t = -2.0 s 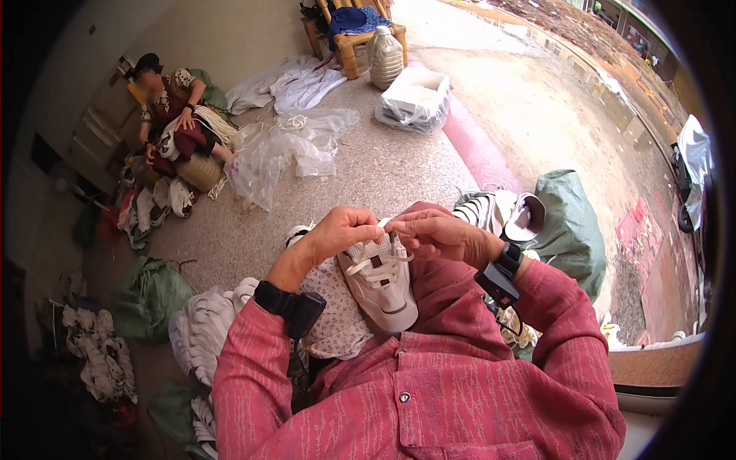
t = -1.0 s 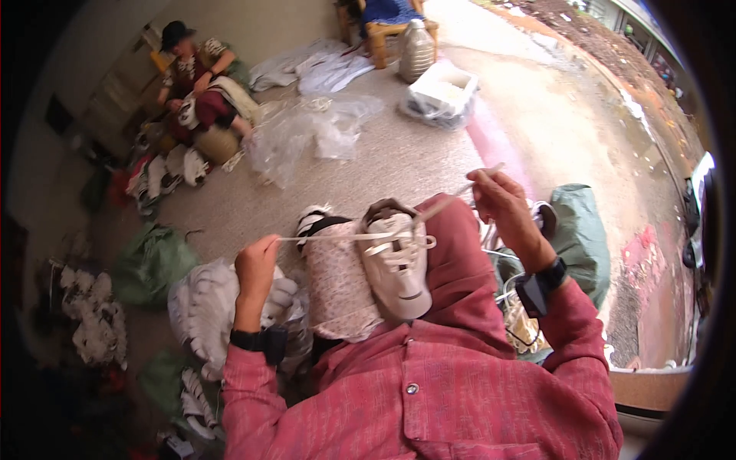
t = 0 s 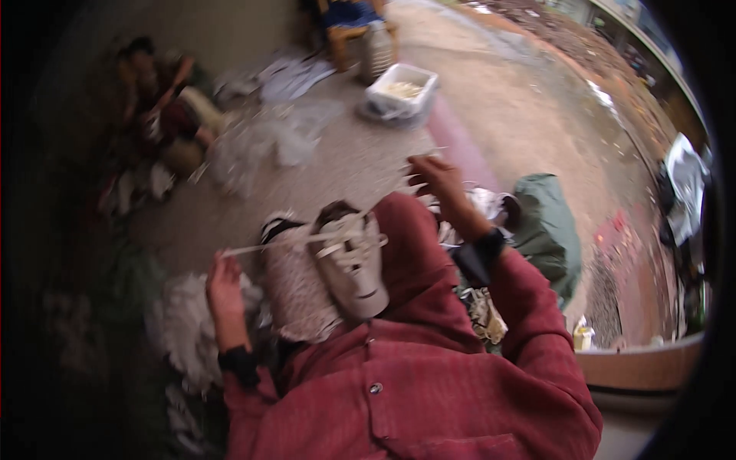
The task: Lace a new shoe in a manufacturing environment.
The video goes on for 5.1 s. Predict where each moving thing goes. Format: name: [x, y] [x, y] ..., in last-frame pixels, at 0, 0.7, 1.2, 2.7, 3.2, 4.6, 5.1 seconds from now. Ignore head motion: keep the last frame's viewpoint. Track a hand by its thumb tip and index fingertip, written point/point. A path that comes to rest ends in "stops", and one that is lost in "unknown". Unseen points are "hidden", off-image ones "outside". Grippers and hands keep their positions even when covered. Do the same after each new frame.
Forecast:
white flat shoelace: [343, 238] [347, 237] [347, 237] [343, 237] [347, 245] [358, 250] [357, 250]
left hand: [216, 262]/[218, 252] [225, 252]/[225, 244] [223, 246]/[223, 232] [227, 270]/[225, 255] [312, 225]/[308, 208] [356, 233]/[358, 225] [359, 233]/[361, 227]
right hand: [414, 158]/[406, 163] [424, 176]/[415, 177] [422, 189]/[415, 189] [420, 185]/[414, 184] [387, 215]/[382, 225] [375, 224]/[376, 231] [377, 232]/[380, 231]

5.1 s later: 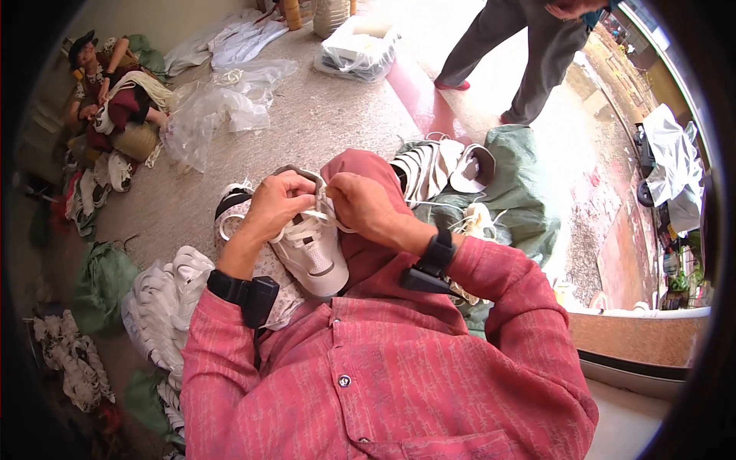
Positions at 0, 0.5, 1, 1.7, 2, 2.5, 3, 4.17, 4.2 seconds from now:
white flat shoelace: [311, 219] [315, 218] [313, 217] [297, 213] [293, 214] [308, 216] [313, 198] [296, 210] [295, 209]
left hand: [311, 200]/[314, 193] [305, 201]/[307, 194] [304, 197]/[305, 193] [217, 190]/[214, 191] [246, 220]/[240, 210] [296, 220]/[291, 209] [321, 231]/[311, 221] [245, 238]/[262, 243] [248, 243]/[266, 246]
right hand: [332, 197]/[335, 195] [320, 202]/[325, 206] [320, 202]/[315, 205] [344, 171]/[340, 176] [334, 185]/[317, 184] [335, 185]/[331, 181] [331, 173]/[330, 180] [343, 183]/[347, 173] [346, 180]/[348, 169]

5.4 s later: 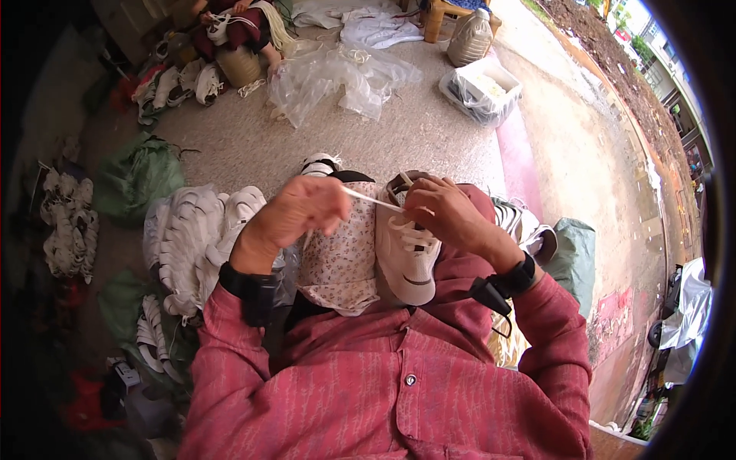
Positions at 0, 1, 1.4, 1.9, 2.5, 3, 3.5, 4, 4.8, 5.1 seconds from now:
white flat shoelace: [403, 219] [406, 221] [406, 226] [408, 229] [410, 228] [417, 216] [418, 218] [417, 222] [417, 221] [411, 221]
left hand: [346, 203]/[342, 223] [371, 205]/[372, 206] [379, 211]/[376, 212] [382, 213]/[374, 215] [379, 222]/[374, 209] [380, 215]/[373, 214] [392, 222]/[385, 218] [387, 238]/[387, 230] [383, 201]/[391, 187] [398, 155]/[399, 153]
right hand: [412, 216]/[411, 209] [408, 206]/[402, 201] [409, 214]/[401, 205] [404, 214]/[399, 203] [401, 207]/[398, 201] [459, 182]/[459, 183] [472, 223]/[461, 201] [457, 233]/[452, 226] [459, 180]/[455, 171] [412, 181]/[407, 180]

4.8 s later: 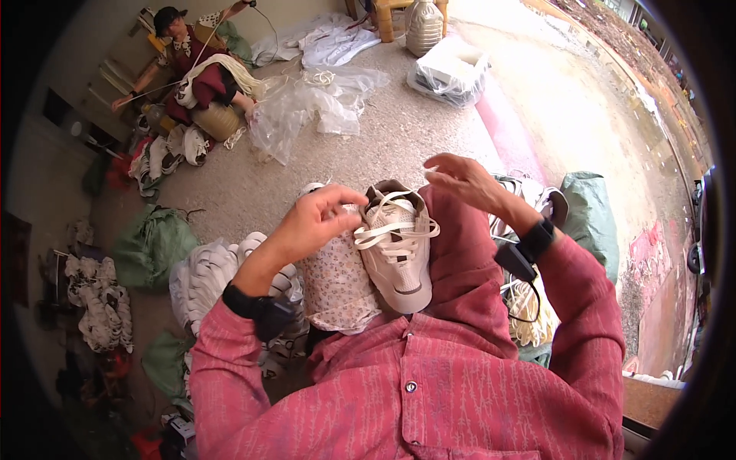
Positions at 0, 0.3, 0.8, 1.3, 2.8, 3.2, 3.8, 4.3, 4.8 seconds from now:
white sneaker upper: [397, 251] [396, 250] [457, 274] [414, 241] [505, 270] [466, 257] [406, 241] [407, 245] [435, 243]
white flat shoelace: [394, 230] [393, 230] [482, 300] [455, 241] hidden hidden [426, 235] [449, 227] hidden
stack of white sneaker uppers: hidden hidden [399, 255] [381, 259] [342, 251] [404, 257] [386, 253] [386, 265] [403, 263]
left hand: [356, 221]/[362, 205] [362, 172]/[365, 169] [403, 211]/[396, 205] [391, 218]/[386, 198] [312, 205]/[330, 183] [430, 224]/[419, 211] [379, 212]/[389, 215] [363, 220]/[389, 223] [389, 255]/[419, 256]
right hand: [428, 177]/[426, 168] [385, 191]/[384, 190] [501, 267]/[477, 233] [425, 194]/[408, 176] [526, 255]/[510, 218] [490, 243]/[480, 207] [423, 200]/[423, 179] [437, 199]/[420, 182] [452, 210]/[442, 173]

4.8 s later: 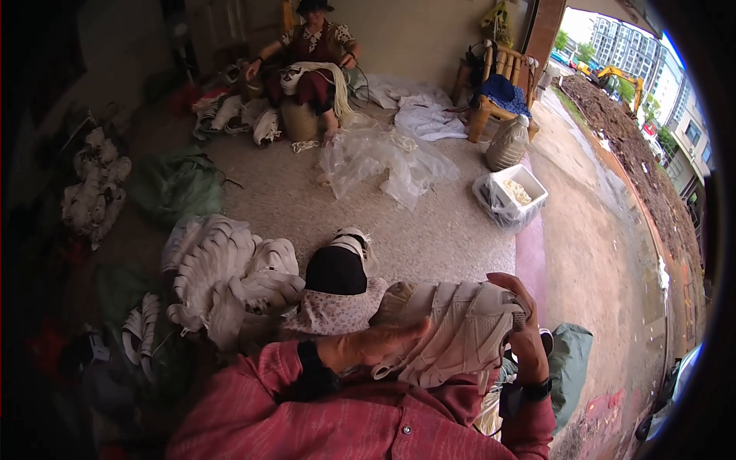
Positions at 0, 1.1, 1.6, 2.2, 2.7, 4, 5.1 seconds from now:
white sneaker upper: [466, 331] [456, 297] [444, 320] [426, 282] [390, 295] [255, 279] [307, 265]
white flat shoelace: hidden [499, 322] [480, 321] [452, 278] [411, 276] [256, 249] [320, 247]
stack of white sneaker uppers: [428, 336] [417, 326] [407, 339] [388, 314] [361, 332] [261, 310] [304, 289]
floral patterned cloth: [337, 310] [337, 310] [337, 310] [337, 310] [337, 310] [337, 310] [345, 345]
left hand: [423, 325]/[438, 336] [384, 311]/[406, 302] [386, 310]/[412, 309] [382, 326]/[397, 297] [349, 322]/[371, 284] [238, 291]/[249, 278] [300, 274]/[299, 258]
right hand: [487, 312]/[491, 282] [520, 308]/[500, 300] [477, 328]/[459, 318] [446, 315]/[441, 282] [417, 339]/[411, 302] [429, 382]/[431, 349] [372, 378]/[367, 371]

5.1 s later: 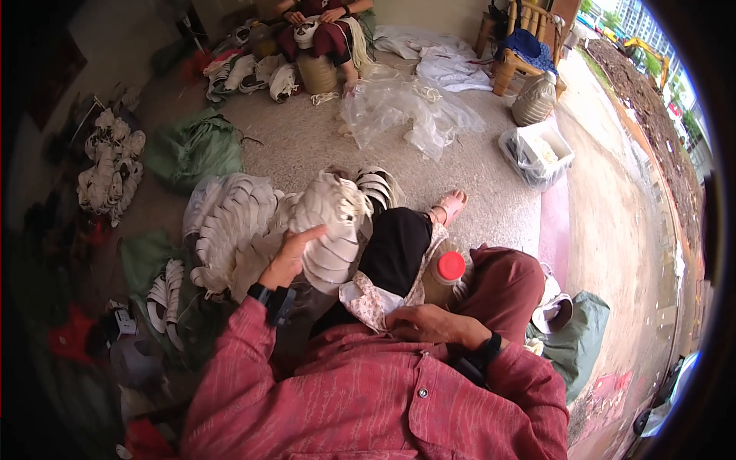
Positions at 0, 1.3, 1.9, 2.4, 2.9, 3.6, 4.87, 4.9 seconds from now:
white sneaker upper: [331, 219] [366, 212] [369, 205] [374, 197] [375, 191] stops
stack of white sneaker uppers: [329, 244] [361, 227] [363, 222] [364, 214] [370, 200] stops
floral patterned cloth: [370, 301] [394, 300] [394, 300] [394, 300] [394, 300] [413, 274] [381, 261] [380, 260]
left hand: [324, 228]/[323, 211] [379, 241]/[367, 248] [362, 227]/[366, 239] [366, 241]/[363, 225] [388, 240]/[391, 215] [408, 312]/[402, 307] [381, 240]/[385, 215] [391, 233]/[395, 208]
right hand: [396, 336]/[392, 328] [519, 276]/[517, 267] [515, 277]/[514, 265] [513, 277]/[511, 265] [515, 279]/[514, 268] [519, 279]/[517, 270] stops

